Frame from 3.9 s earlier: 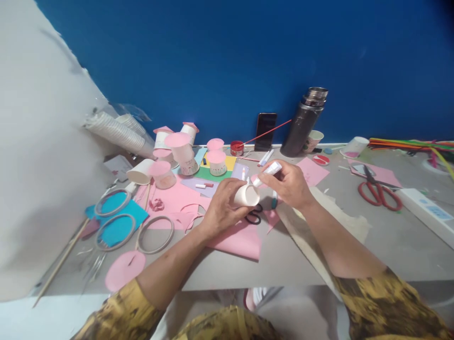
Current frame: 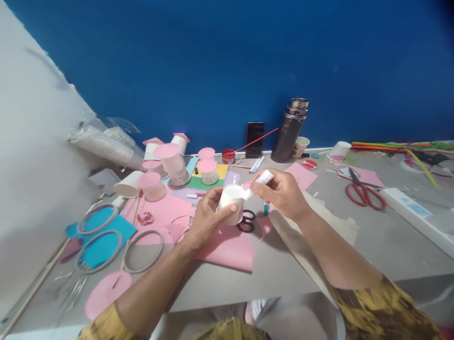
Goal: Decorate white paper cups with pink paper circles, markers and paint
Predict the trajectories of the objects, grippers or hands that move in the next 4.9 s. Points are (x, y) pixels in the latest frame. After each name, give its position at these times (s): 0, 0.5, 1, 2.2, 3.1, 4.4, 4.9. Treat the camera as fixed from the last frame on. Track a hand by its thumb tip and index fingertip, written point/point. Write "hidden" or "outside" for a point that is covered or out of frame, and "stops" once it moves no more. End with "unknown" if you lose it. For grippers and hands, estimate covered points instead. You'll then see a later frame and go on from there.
white paper cup with purple drawing: (231, 203) (236, 213) (231, 209) (233, 225) (236, 215) (220, 197) (221, 197)
white and blue glue tube: (260, 181) (257, 183) (262, 187) (264, 177) (263, 180) (282, 173) (283, 176)
left hand: (236, 205)/(230, 190) (244, 210)/(240, 201) (235, 202)/(237, 196) (232, 213)/(246, 212) (247, 221)/(238, 205) (226, 197)/(219, 185) (226, 195)/(220, 185)
right hand: (247, 185)/(251, 187) (245, 189)/(248, 185) (248, 196)/(249, 190) (252, 181)/(253, 180) (250, 185)/(253, 186) (275, 172)/(280, 169) (272, 180)/(279, 175)

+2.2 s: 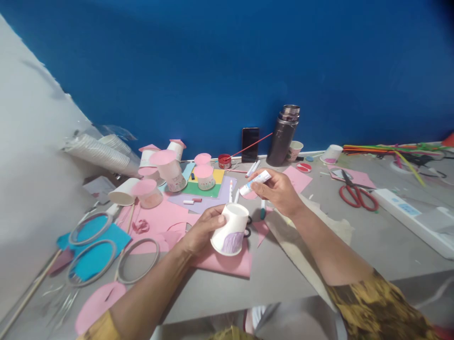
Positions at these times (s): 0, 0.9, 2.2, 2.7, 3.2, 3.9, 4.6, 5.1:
white paper cup with purple drawing: (230, 230) (233, 220) (216, 202) (218, 202) (218, 202) (219, 202) (222, 205) (225, 207)
white and blue glue tube: (255, 182) (256, 185) (277, 177) (279, 180) (277, 181) stops
pink paper circle cone: (249, 194) (249, 194) (249, 194) (249, 194) (249, 194) (240, 200) (242, 197) (229, 196)
left hand: (229, 218)/(242, 216) (243, 226)/(235, 210) (222, 202)/(216, 191) (223, 200)/(217, 190) unknown
right hand: (247, 186)/(249, 184) (245, 189)/(249, 190) (271, 175)/(276, 173) (269, 184)/(275, 178) (259, 184)/(261, 170) (239, 206)/(241, 189) (244, 184)/(240, 190) (243, 180)/(234, 186)

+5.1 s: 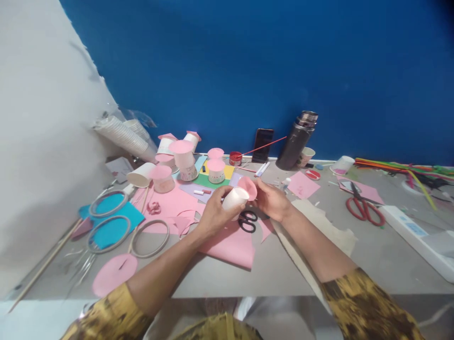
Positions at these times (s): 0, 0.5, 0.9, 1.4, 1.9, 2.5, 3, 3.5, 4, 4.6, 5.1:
white paper cup with purple drawing: (234, 200) (232, 203) (233, 203) (240, 209) (241, 214) (232, 198) (235, 194) (228, 209) (231, 206) (233, 194) (235, 190)
pink paper circle cone: (248, 188) (239, 193) (239, 192) (247, 192) (249, 198) (235, 178) (230, 175) (218, 194) (220, 192) (226, 179) (234, 175)
left hand: (244, 204)/(237, 192) (244, 205)/(232, 188) (245, 204)/(234, 188) (241, 199)/(237, 189) (242, 202)/(242, 192) (224, 183)/(235, 184) (223, 185)/(236, 181) (220, 180)/(230, 185) (221, 181)/(232, 185) (205, 173)/(216, 171) (235, 191)/(237, 184)
right hand: (254, 177)/(244, 183) (245, 191)/(237, 184) (245, 194)/(236, 184) (258, 180)/(248, 175) (248, 190)/(238, 191) (263, 177)/(255, 175) (248, 195)/(250, 205) (245, 207)/(245, 213) (244, 206)/(247, 213) (249, 198)/(250, 207) (250, 197)/(252, 203)

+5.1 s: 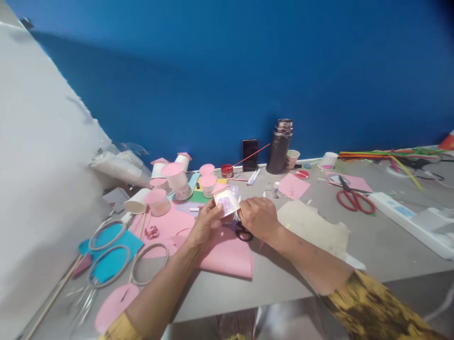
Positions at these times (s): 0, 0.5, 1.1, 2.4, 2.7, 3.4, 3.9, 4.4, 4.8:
white paper cup with purple drawing: (226, 202) (221, 205) (230, 215) (235, 222) (229, 217) (216, 202) (228, 208) stops
pink paper circle cone: (221, 189) (217, 190) (231, 198) (235, 203) (233, 205) (217, 186) (229, 191) stops
left hand: (224, 204)/(227, 196) (218, 204)/(224, 201) (228, 212)/(237, 210) (240, 223)/(240, 206) (238, 219)/(231, 198) (209, 200)/(227, 192) (221, 207)/(236, 203) (222, 209)/(235, 204) (223, 205)/(218, 189)
right hand: (243, 206)/(245, 212) (248, 208)/(235, 194) (251, 203)/(233, 181) (239, 197)/(235, 188) (252, 181)/(251, 182) (246, 193)/(240, 192) (242, 197)/(236, 193) stops

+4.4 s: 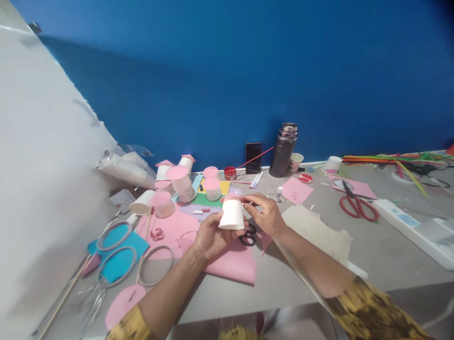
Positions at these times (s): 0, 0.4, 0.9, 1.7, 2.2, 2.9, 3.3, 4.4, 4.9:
white paper cup with purple drawing: (232, 214) (233, 214) (235, 214) (235, 214) (226, 207) (230, 210) (228, 211) (210, 205) (205, 211)
pink paper circle cone: (233, 197) (233, 198) (234, 198) (233, 197) (225, 190) (228, 193) (223, 194) (229, 214) (228, 205)
left hand: (226, 215)/(239, 209) (228, 211)/(222, 194) (230, 211)/(226, 194) (228, 211)/(225, 194) (220, 206)/(217, 187) (221, 209)/(217, 189) (227, 214)/(226, 197) (221, 218)/(217, 197) (211, 217)/(202, 201)
right hand: (245, 203)/(239, 201) (245, 203)/(240, 200) (245, 204)/(240, 200) (245, 204)/(239, 201) (243, 211)/(246, 212) (245, 215)/(247, 224) (243, 214)/(246, 221) (250, 202)/(249, 204) (237, 208)/(236, 213)

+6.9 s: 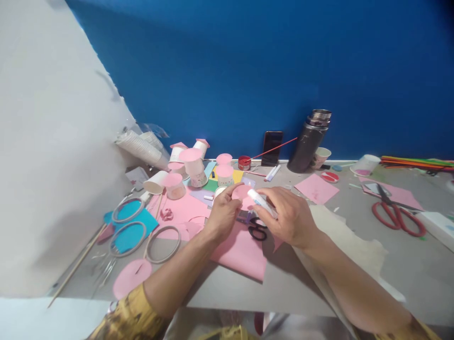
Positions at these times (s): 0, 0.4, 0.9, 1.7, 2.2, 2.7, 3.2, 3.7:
white and blue glue tube: (261, 202) (260, 203) (260, 206) (257, 216) (256, 215) (254, 217) (257, 211) (252, 213)
pink paper circle cone: (243, 195) (251, 201) (255, 199) (246, 209) (248, 210) (246, 217) (248, 216) (244, 209)
left hand: (243, 205)/(245, 184) (249, 212)/(259, 192) (254, 199)/(261, 199) (244, 193)/(259, 197) (244, 196)/(256, 202) (240, 192)/(256, 198) (235, 189)/(252, 193) (231, 186)/(248, 187)
right hand: (256, 203)/(256, 195) (254, 200)/(260, 203) (253, 203)/(258, 206) (252, 218)/(248, 217) (255, 215)/(248, 216) (256, 213)/(249, 219) (253, 210)/(248, 207) (249, 213)/(245, 213)

